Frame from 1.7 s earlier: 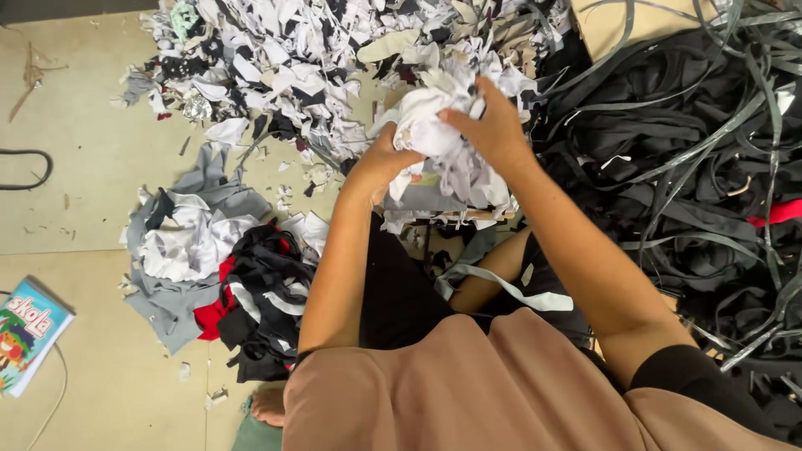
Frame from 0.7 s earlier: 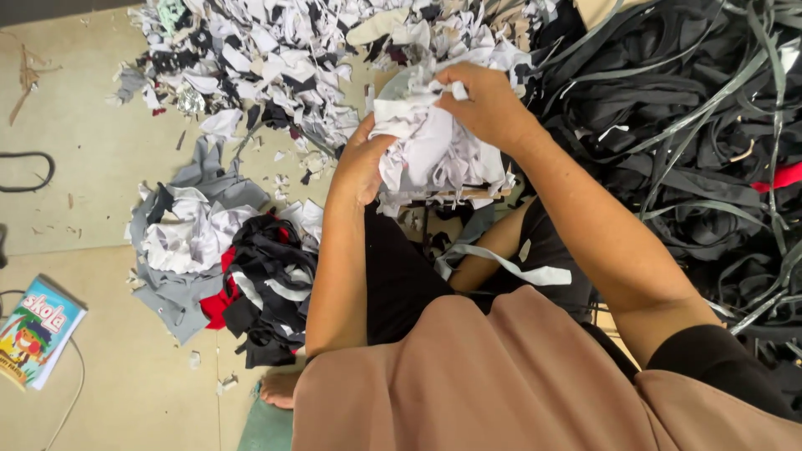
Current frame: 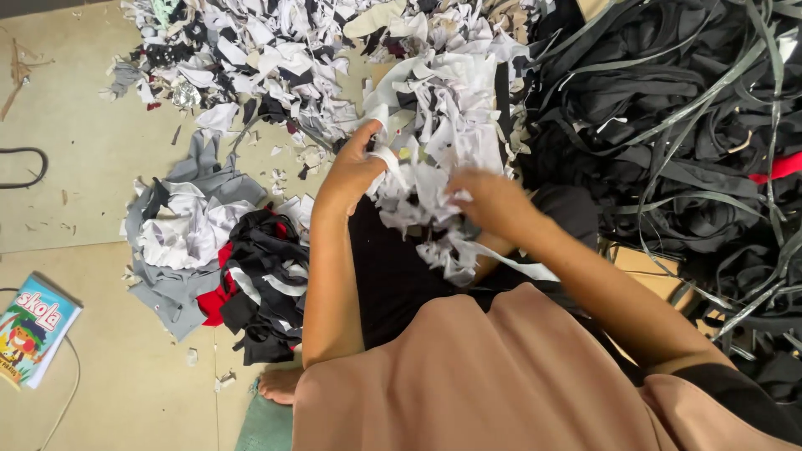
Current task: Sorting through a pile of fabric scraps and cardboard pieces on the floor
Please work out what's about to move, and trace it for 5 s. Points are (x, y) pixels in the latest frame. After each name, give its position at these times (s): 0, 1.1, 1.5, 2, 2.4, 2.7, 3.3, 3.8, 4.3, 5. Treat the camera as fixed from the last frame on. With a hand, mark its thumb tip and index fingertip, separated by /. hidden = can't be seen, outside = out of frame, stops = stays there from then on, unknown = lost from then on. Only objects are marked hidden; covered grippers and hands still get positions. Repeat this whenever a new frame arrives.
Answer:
bundle of white fabric scraps: (414, 175) (434, 146) (408, 120) (401, 107) (403, 110) (411, 135) (401, 133) (419, 136) (425, 128) (419, 125)
left hand: (385, 155)/(378, 120) (425, 197)/(429, 147) (403, 156)/(377, 121) (417, 165)/(398, 130) (409, 167)/(396, 131) (396, 165)/(387, 133) (384, 175)/(378, 145) (396, 184)/(388, 151) (393, 182)/(388, 150) (395, 158)/(392, 130)
right hand: (450, 215)/(444, 197) (450, 136)/(434, 124) (426, 127)/(417, 105) (417, 89)/(409, 80) (416, 75)/(398, 69) (376, 105)/(384, 98) (422, 141)/(411, 108) (456, 157)/(449, 127) (460, 110)/(460, 108) (429, 107)/(432, 100)

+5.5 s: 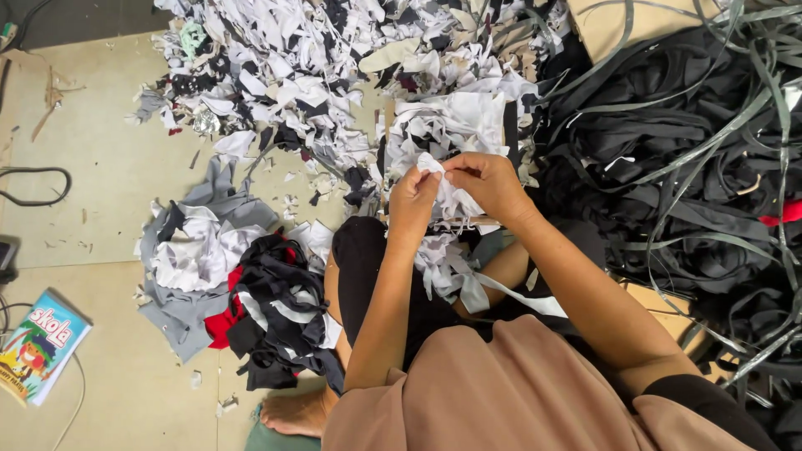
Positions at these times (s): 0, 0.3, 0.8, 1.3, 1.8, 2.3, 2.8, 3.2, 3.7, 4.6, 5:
bundle of white fabric scraps: (439, 165) (451, 166) (460, 151) (441, 147) (428, 161) (420, 175) (431, 175) (442, 170) stops
left hand: (436, 176)/(439, 172) (431, 167)/(437, 171) (439, 162)/(441, 158) (420, 169)/(410, 148) (391, 180)/(388, 161) (373, 208)/(371, 186) (379, 217)/(378, 193) (393, 223)/(393, 199) (378, 231)/(376, 207) (368, 224)/(367, 207) (365, 221)/(365, 206)
right hand: (447, 175)/(442, 167) (462, 165)/(464, 144) (483, 135)/(490, 123) (444, 112)/(441, 92) (431, 144)/(433, 139) (447, 195)/(440, 189) (446, 204)/(450, 210) (456, 279)/(448, 271) (479, 256)/(480, 260) (514, 153)/(520, 166) (512, 154)/(520, 174)

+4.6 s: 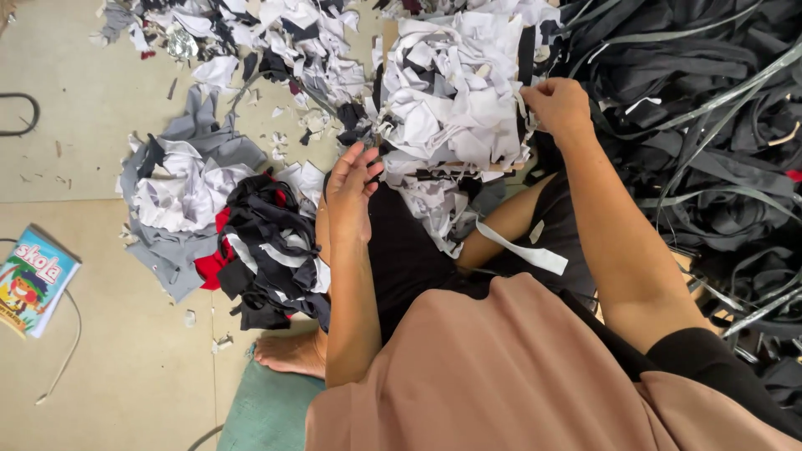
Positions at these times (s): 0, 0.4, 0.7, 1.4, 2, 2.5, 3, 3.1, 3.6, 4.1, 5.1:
gray rectangular fabric piece: (489, 198) (489, 198) (489, 198) (489, 198) (481, 210) (474, 222) (442, 189) (436, 187) (442, 193) (431, 216) (451, 132)
left hand: (359, 165)/(359, 146) (357, 161)/(357, 144) (348, 166)/(348, 147) (350, 165)/(349, 147) (348, 179)/(343, 153) (384, 184)/(379, 158) (421, 189)/(432, 181) (421, 188)/(429, 178) (430, 190)/(438, 188) (423, 192)/(439, 184) (364, 131)/(371, 131)
right hand: (525, 90)/(531, 106) (523, 91)/(530, 115) (521, 96)/(523, 108) (533, 90)/(531, 98) (485, 201)/(487, 203) (474, 207)/(474, 200) (461, 169)/(455, 146) (450, 205)/(454, 152) (443, 201)/(442, 179) (439, 234)/(432, 217) (535, 120)/(533, 122)

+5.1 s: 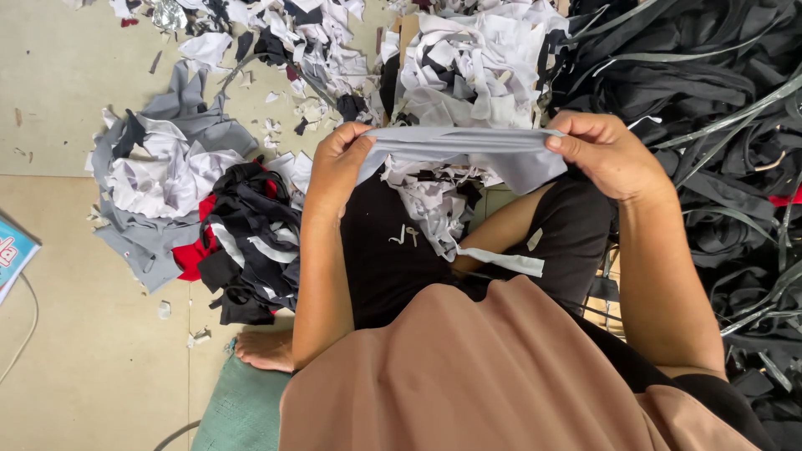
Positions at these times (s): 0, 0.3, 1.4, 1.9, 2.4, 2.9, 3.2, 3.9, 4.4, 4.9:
gray rectangular fabric piece: (461, 144) (503, 108) (515, 146) (499, 128) (503, 82) (505, 68) (511, 88) stops
thin off-white fabric sliver: hidden hidden hidden hidden hidden hidden hidden (531, 136) (499, 96) (497, 110)
left hand: (373, 136)/(380, 137) (407, 153)/(418, 152) (468, 147)/(478, 135) (417, 130)/(424, 119) (349, 151)/(351, 141) (363, 150)/(364, 140) (363, 151)/(365, 141) (358, 166)/(358, 153) (357, 175)/(356, 161) (349, 186)/(347, 170)
right hand: (547, 140)/(545, 143) (578, 70)/(574, 75) (534, 124)/(545, 81) (509, 73)/(513, 39) (523, 3)/outside outside (514, 12)/outside (537, 140)/(535, 138) (515, 93)/(511, 81) (465, 216)/(484, 211)

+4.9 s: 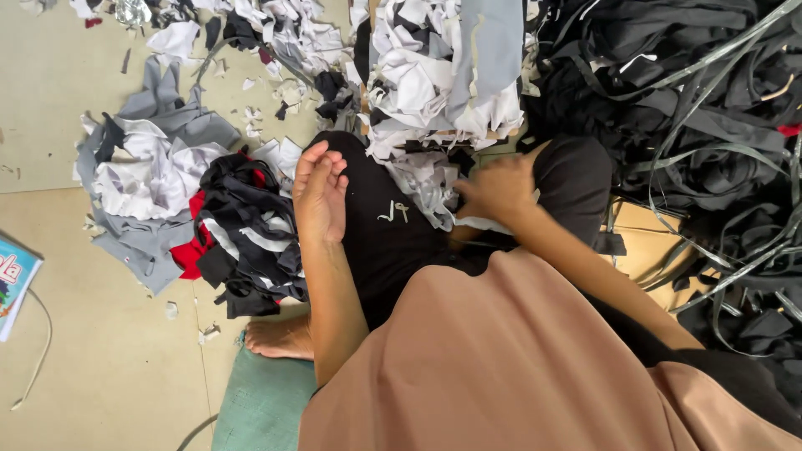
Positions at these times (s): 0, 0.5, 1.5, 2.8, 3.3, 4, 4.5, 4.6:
clump of white and gray fabric strips: (426, 185) (447, 189) (463, 185) hidden hidden hidden hidden hidden
long black fabric strip: hidden hidden hidden (227, 256) (245, 240) (238, 162) (573, 91) (577, 144)
left hand: (329, 162)/(324, 146) (302, 179)/(297, 165) (421, 197)/(422, 173) (249, 267)/(234, 267) (263, 246)/(261, 241) (229, 199)/(224, 166) (423, 239)/(424, 258) (459, 224)/(467, 233)
right hand: (455, 183)/(475, 176) (478, 203)/(473, 185) (465, 178)/(454, 167) (259, 276)/(237, 265) (247, 234)/(237, 222) (249, 172)/(234, 167) (671, 22)/outside (624, 117)/(635, 127)

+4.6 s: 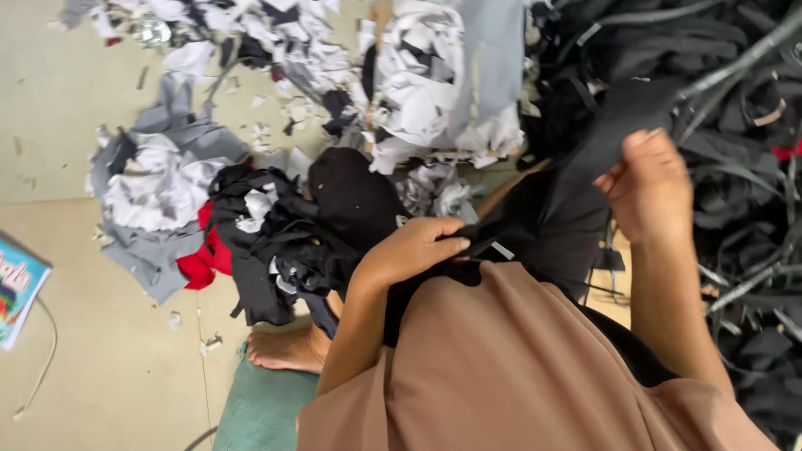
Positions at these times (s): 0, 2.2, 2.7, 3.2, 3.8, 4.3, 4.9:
long black fabric strip: (576, 169) (455, 210) hidden hidden hidden hidden hidden
crumpled white cloth: (157, 185) (157, 185) (157, 185) (157, 185) (182, 223) (250, 249) (235, 202)
left hand: (463, 244)/(471, 253) (398, 239)/(445, 222) (155, 319)/(149, 305) (222, 251)/(210, 242) (203, 243)/(208, 229) (231, 245)/(232, 234) (229, 208)/(237, 197)
right hand: (621, 143)/(632, 152) (429, 212)/(420, 195) unknown

